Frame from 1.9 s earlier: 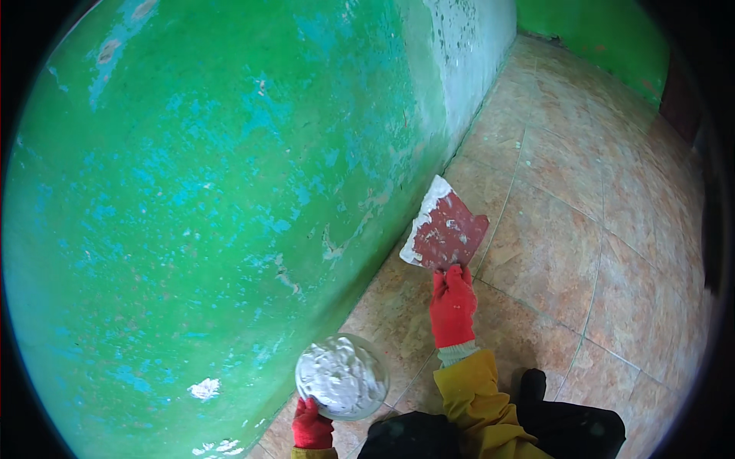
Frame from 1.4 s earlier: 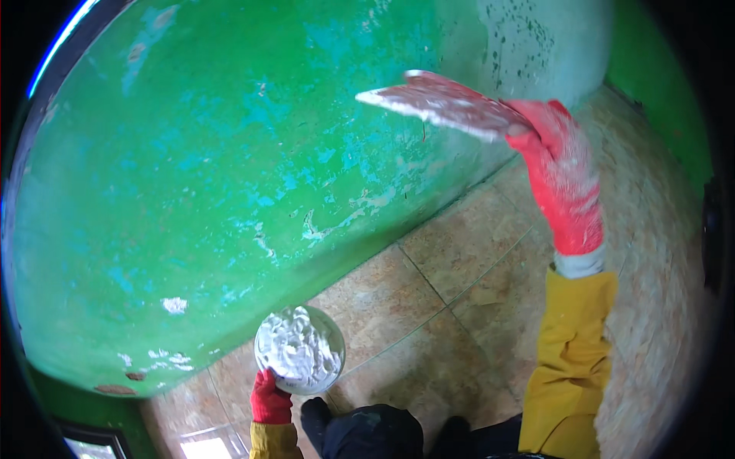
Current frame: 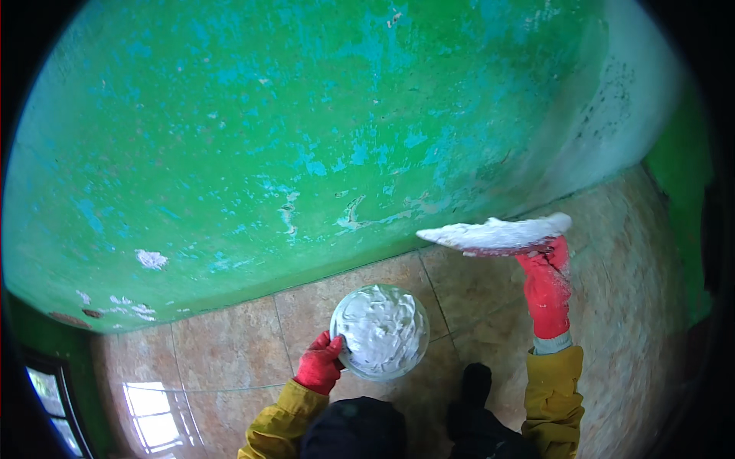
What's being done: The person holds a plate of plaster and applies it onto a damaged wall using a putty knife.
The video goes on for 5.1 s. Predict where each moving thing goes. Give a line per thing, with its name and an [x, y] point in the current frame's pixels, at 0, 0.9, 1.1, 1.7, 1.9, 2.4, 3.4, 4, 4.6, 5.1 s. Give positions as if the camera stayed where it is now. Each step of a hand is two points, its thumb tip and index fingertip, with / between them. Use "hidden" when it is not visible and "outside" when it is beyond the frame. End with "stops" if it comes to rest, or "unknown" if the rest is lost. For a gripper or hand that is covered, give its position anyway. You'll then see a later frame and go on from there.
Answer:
round plate of white plaster: [379, 333] [356, 357] [368, 352] [377, 345] [377, 345] [377, 342] [371, 341] [367, 342] [358, 334] [355, 342]
wide red putty knife: [501, 238] [463, 198] [460, 195] [463, 196] [471, 201] [468, 199] [438, 218] [426, 197] [459, 226] [426, 194]
left hand: [337, 338]/[344, 335] [319, 388]/[320, 374] [331, 381]/[333, 370] [340, 370]/[343, 362] [339, 370]/[341, 361] [339, 369]/[341, 359] [335, 368]/[338, 358] [331, 369]/[335, 359] [322, 365]/[327, 355] [321, 373]/[324, 359]
right hand: [532, 254]/[542, 239] [488, 212]/[495, 198] [484, 210]/[491, 198] [488, 209]/[496, 197] [493, 212]/[501, 198] [492, 215]/[501, 199] [469, 233]/[476, 212] [459, 220]/[468, 203] [494, 238]/[502, 218] [462, 213]/[468, 199]

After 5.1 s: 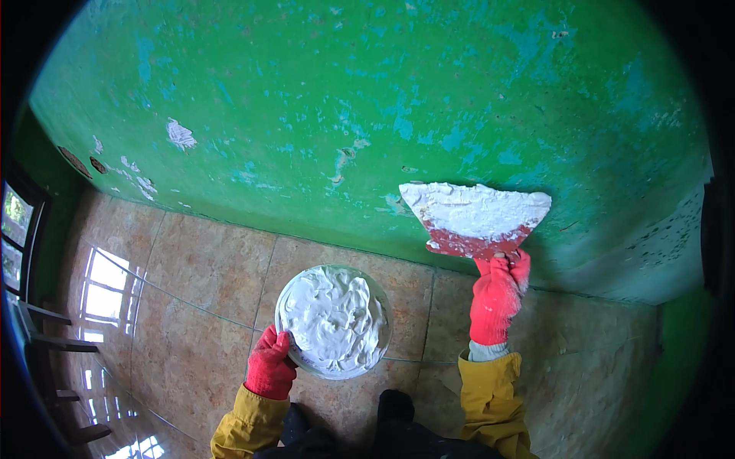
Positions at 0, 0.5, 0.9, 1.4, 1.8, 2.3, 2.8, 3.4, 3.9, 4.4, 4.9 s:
round plate of white plaster: [332, 322] [330, 322] [330, 322] [332, 312] [336, 305] [328, 291] [323, 291] [319, 290] [331, 299] [336, 312] [332, 313]
wide red putty knife: [475, 219] [480, 224] [489, 222] [454, 297] [458, 302] [417, 293] [422, 300] [435, 318] [445, 302] [424, 314] [431, 324]
left hand: [283, 334]/[293, 322] [279, 336]/[288, 320] [280, 334]/[288, 325] [277, 321]/[287, 315] [278, 316]/[291, 313] [267, 312]/[282, 296] [261, 315]/[277, 296] [258, 314]/[273, 296] [264, 316]/[280, 300] [270, 323]/[287, 309] [271, 325]/[283, 315]
right hand: [498, 255]/[510, 245] [505, 257]/[517, 248] [512, 263]/[529, 253] [499, 330]/[505, 335] [487, 329]/[487, 327] [451, 328]/[447, 312] [457, 330]/[445, 294] [459, 350]/[465, 354] [465, 321]/[473, 295] [430, 332]/[425, 327] [459, 333]/[458, 321]

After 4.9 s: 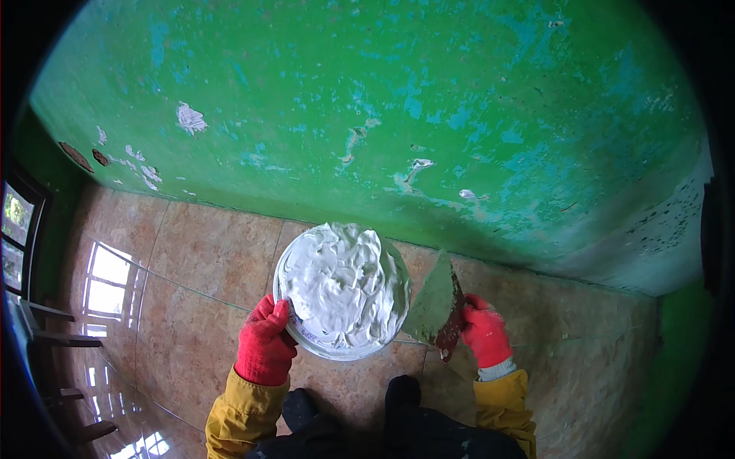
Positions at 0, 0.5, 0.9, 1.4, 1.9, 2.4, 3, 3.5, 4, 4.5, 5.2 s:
round plate of white plaster: [342, 291] [325, 275] [326, 277] [332, 286] [343, 286] [356, 277] [375, 271] [373, 268] [380, 261] [384, 261] [369, 271]
wide red putty knife: [438, 305] [446, 300] [448, 300] [459, 293] [482, 268] [462, 272] [484, 316] [488, 219] [491, 204] [493, 219] [482, 223]
left hand: [281, 304]/[293, 294] [270, 304]/[280, 283] [274, 307]/[281, 286] [273, 310]/[281, 287] [284, 304]/[295, 286] [301, 291]/[311, 281] [319, 284]/[330, 276] [321, 280]/[331, 271] [330, 272]/[339, 266] [332, 270]/[341, 265] [315, 281]/[325, 276]
right hand: [465, 313]/[464, 302] [493, 313]/[488, 303] [495, 312]/[494, 303] [509, 304]/[508, 295] [519, 300]/[519, 284] [503, 304]/[514, 278] [527, 340]/[535, 324] [523, 254]/[521, 252] [521, 239]/[521, 236] [527, 256]/[527, 239] [511, 269]/[513, 248]

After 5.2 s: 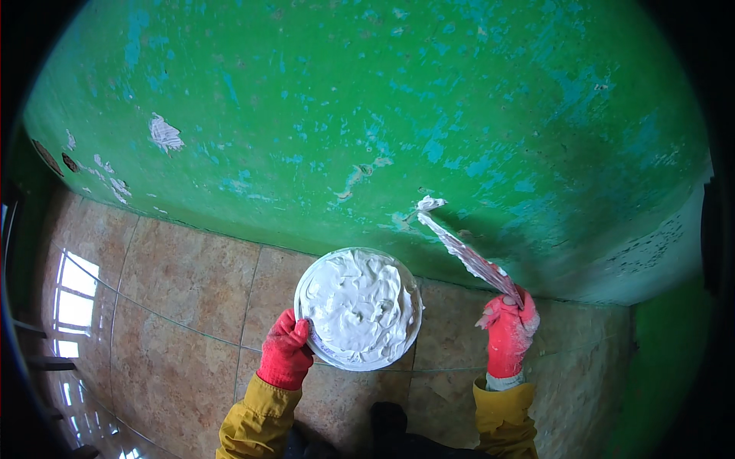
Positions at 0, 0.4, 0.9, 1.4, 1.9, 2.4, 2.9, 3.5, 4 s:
round plate of white plaster: [358, 309] [355, 310] [362, 306] [358, 307] [352, 309] [348, 311] [339, 314] [336, 316] [327, 316]
wide red putty knife: [473, 258] [468, 252] [480, 251] [480, 239] [483, 243] [484, 267] [458, 257] [459, 254] [454, 247]
left hand: [303, 320]/[312, 313] [299, 324]/[308, 313] [307, 318]/[315, 308] [303, 319]/[312, 308] [296, 320]/[304, 314] [289, 326]/[300, 312] [283, 328]/[291, 317] [280, 329]/[289, 317] [271, 333]/[279, 319]
right hand: [501, 304]/[504, 283] [495, 296]/[498, 279] [507, 290]/[506, 285] [509, 279]/[509, 277] [512, 282]/[510, 281] [512, 300]/[506, 295] [489, 283]/[488, 280] [491, 277]/[490, 276] [486, 271]/[486, 271]

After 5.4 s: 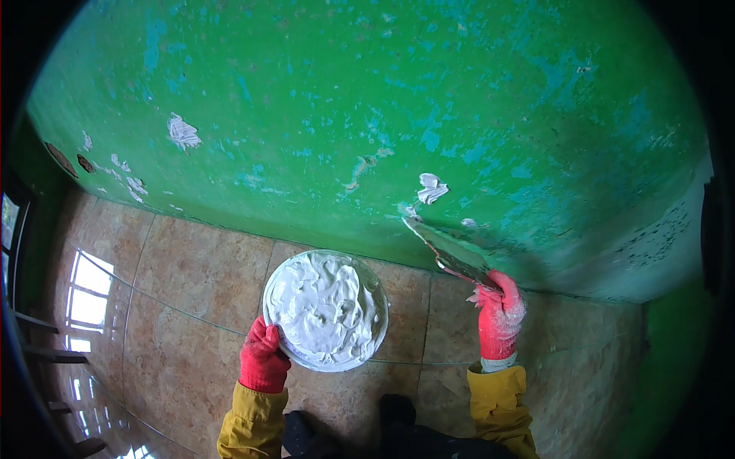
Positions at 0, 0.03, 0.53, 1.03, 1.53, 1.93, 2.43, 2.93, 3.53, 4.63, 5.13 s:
round plate of white plaster: [326, 311] [326, 311] [325, 312] [326, 313] [326, 311] [326, 312] [314, 314] [303, 317] [302, 317] hidden hidden
wide red putty knife: [454, 252] [455, 251] [468, 241] [484, 227] [477, 233] [466, 236] [449, 196] [461, 202] [458, 203] [447, 220] [419, 214]
left hand: [272, 327]/[280, 308] [272, 327]/[280, 308] [270, 328]/[279, 310] [271, 328]/[280, 313] [271, 328]/[280, 312] [269, 328]/[279, 315] [259, 331]/[268, 317] [250, 335]/[259, 320] [249, 335]/[258, 321] unknown
right hand: [487, 293]/[490, 274] [487, 292]/[491, 273] [502, 282]/[507, 263] [525, 268]/[527, 248] [514, 278]/[516, 259] [512, 280]/[514, 260] [488, 237]/[485, 225] [502, 241]/[501, 237] [496, 241]/[495, 237] [485, 255]/[485, 251] [462, 242]/[460, 237]

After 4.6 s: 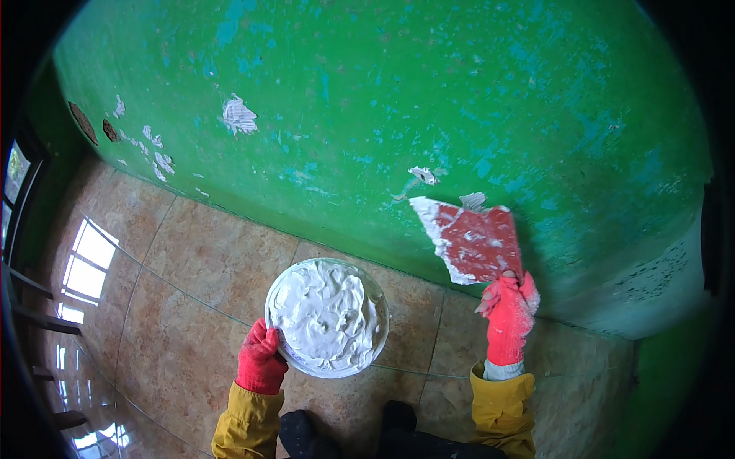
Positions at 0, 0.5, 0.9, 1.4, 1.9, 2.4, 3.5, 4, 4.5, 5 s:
wide red putty knife: [473, 240] [448, 231] [453, 235] [500, 222] [486, 222] [490, 226] [486, 222] [499, 227] [484, 222] [484, 225]
right hand: [504, 275]/[504, 272] [485, 261]/[483, 256] [492, 264]/[490, 262] [530, 265]/[528, 260] [518, 264]/[517, 258] [519, 272]/[519, 261] [519, 262]/[518, 259] [526, 266]/[525, 263] [513, 262]/[512, 259] [513, 266]/[514, 261]

